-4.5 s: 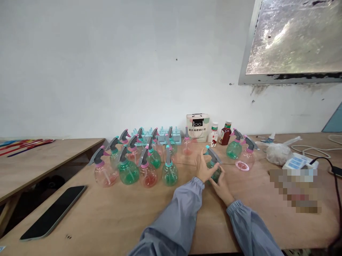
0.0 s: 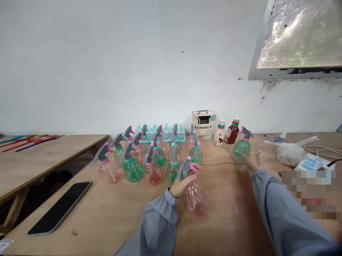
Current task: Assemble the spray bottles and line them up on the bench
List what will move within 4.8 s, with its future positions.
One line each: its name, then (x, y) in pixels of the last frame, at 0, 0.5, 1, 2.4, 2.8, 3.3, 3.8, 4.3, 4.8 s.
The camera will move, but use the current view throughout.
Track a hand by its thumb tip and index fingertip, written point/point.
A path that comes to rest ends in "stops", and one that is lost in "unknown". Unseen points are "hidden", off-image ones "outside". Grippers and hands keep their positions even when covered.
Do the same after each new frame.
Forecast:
pink spray bottle with pink collar: (196, 197) (196, 205) (195, 203) (196, 171) (196, 174) stops
green spray bottle with pink collar: (242, 147) (241, 154) (238, 180) (238, 183) (235, 182) (227, 181) (227, 189) (226, 191) (225, 192)
left hand: (198, 175)/(198, 167) (195, 173)/(195, 179) (195, 172)/(194, 179) (203, 170)/(191, 159) (204, 181)/(192, 167) stops
right hand: (238, 148)/(256, 149) (236, 156)/(250, 153) (237, 189)/(246, 181) (234, 165)/(237, 152) (227, 164)/(225, 153) (233, 158)/(228, 152) (233, 167)/(232, 161) stops

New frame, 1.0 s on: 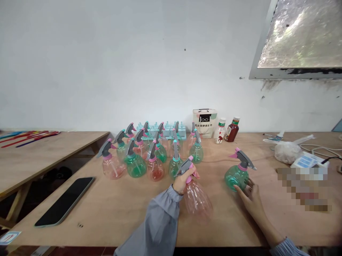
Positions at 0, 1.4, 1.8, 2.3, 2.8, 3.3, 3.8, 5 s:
pink spray bottle with pink collar: (197, 196) (196, 167) (197, 170) stops
green spray bottle with pink collar: (237, 175) (237, 177) (234, 177) (227, 175) (227, 182) (226, 184) (225, 184) (250, 169)
left hand: (196, 167)/(195, 174) (203, 166)/(192, 155) (204, 177)/(193, 164) stops
right hand: (235, 184)/(244, 177) (233, 161)/(236, 149) (227, 160)/(225, 150) (233, 155)/(228, 149) (232, 163)/(232, 158) (231, 163)/(230, 159) (230, 163)/(230, 158) (252, 149)/(252, 144)

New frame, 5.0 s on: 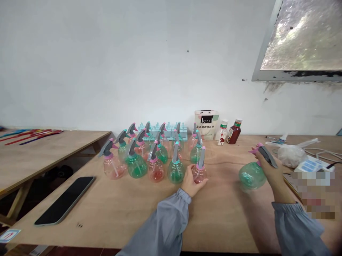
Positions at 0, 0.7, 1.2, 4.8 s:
pink spray bottle with pink collar: (199, 172) (199, 173) (203, 176) (193, 207)
green spray bottle with pink collar: (253, 173) (248, 158) (245, 150) (245, 149)

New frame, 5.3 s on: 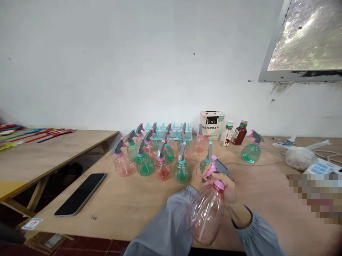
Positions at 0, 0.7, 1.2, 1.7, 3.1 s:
green spray bottle with teal collar: hidden (207, 168) (208, 168) (208, 168) (230, 184)
pink spray bottle with pink collar: (207, 208) (274, 186) (275, 175) (270, 169) (265, 159)
right hand: (210, 171)/(210, 177) (275, 165)/(273, 163) (272, 158)/(276, 159) (258, 174)/(282, 166) (228, 168)/(228, 158)

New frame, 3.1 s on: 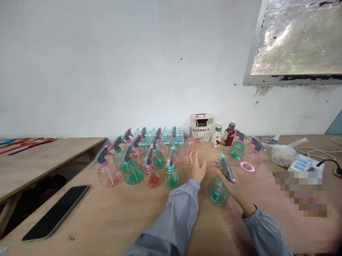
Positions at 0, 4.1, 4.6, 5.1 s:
pink spray bottle with pink collar: (191, 146) (190, 171) stops
green spray bottle with teal collar: (219, 187) (270, 183) (269, 179) (268, 176)
left hand: (203, 160)/(198, 151) (197, 178)/(198, 168) stops
right hand: (216, 171)/(216, 160) (268, 168)/(271, 169) unknown

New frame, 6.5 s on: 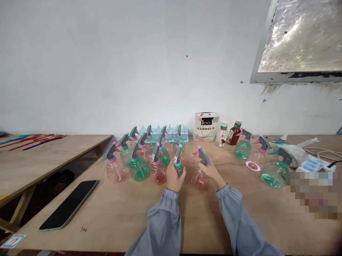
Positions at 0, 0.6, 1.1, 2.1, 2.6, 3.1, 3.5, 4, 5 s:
pink spray bottle with pink collar: (200, 174) (197, 185) (197, 185) (213, 181) (224, 159) (230, 149) stops
green spray bottle with teal collar: (177, 168) (178, 168) (178, 167) (178, 167) (178, 167) (180, 169) (194, 174) (202, 179) (198, 189)
pink spray bottle with pink collar: hidden hidden hidden (178, 149) (178, 149) (178, 149) (178, 149) (178, 149) (181, 165)
left hand: (182, 167)/(175, 158) (182, 167)/(176, 158) (183, 168)/(177, 159) (183, 168)/(178, 159) (184, 168)/(178, 158) (185, 169)/(179, 159) (195, 176)/(189, 161) (185, 160)/(177, 150) (185, 164)/(178, 157)
right hand: (195, 162)/(194, 153) (197, 165)/(195, 162) (198, 168)/(197, 165) (213, 165)/(213, 161) unknown

